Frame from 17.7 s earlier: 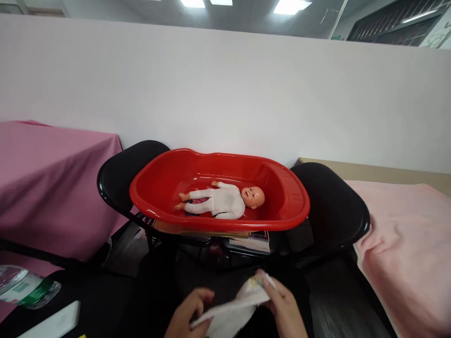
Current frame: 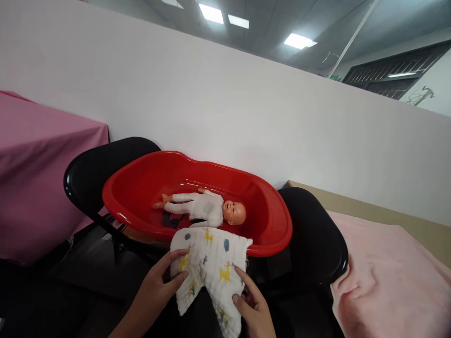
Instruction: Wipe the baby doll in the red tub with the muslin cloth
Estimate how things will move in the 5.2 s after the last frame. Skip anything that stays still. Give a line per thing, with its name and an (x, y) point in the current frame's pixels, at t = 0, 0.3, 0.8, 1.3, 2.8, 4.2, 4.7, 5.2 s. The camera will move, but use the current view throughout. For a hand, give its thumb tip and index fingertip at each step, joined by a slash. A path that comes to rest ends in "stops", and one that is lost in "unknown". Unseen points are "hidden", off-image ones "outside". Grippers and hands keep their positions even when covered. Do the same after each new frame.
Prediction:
white patterned muslin cloth: (210, 268) (198, 283) (181, 309) (162, 314) (166, 301) (157, 307) (168, 311) (212, 286)
left hand: (185, 268)/(186, 252) (155, 288)/(169, 269) (131, 283)/(131, 282) unknown
right hand: (233, 291)/(235, 268) (227, 309)/(231, 287) (231, 311)/(226, 311) (200, 298)/(195, 290) (206, 273)/(203, 271) (195, 307)/(191, 295) (206, 308)/(196, 297) (216, 294)/(213, 274)

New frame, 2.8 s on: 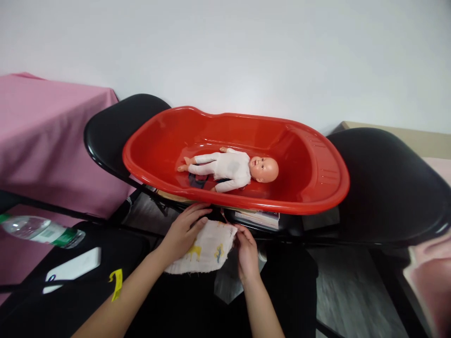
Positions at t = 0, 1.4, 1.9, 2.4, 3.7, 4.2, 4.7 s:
white patterned muslin cloth: (203, 248) (196, 252) (205, 258) (247, 245) (269, 154) (266, 156) (265, 157)
left hand: (205, 217)/(212, 211) (181, 226)/(178, 224) unknown
right hand: (238, 228)/(235, 225) (230, 257)/(225, 245) (242, 261)/(231, 248) (253, 254)/(247, 231) (264, 149)/(265, 159) (260, 153)/(262, 162) (260, 154)/(259, 164)

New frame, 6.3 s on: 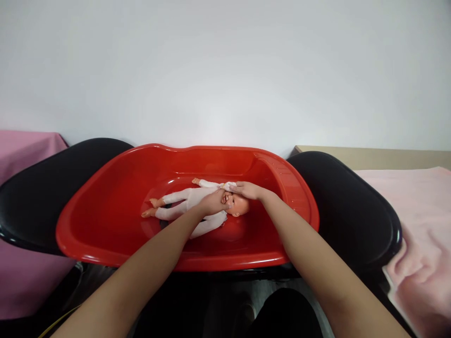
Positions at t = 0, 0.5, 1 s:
white patterned muslin cloth: (230, 187) (244, 188) (245, 192)
right hand: (227, 183)/(228, 192) (234, 180)/(240, 190) (233, 185)/(240, 199)

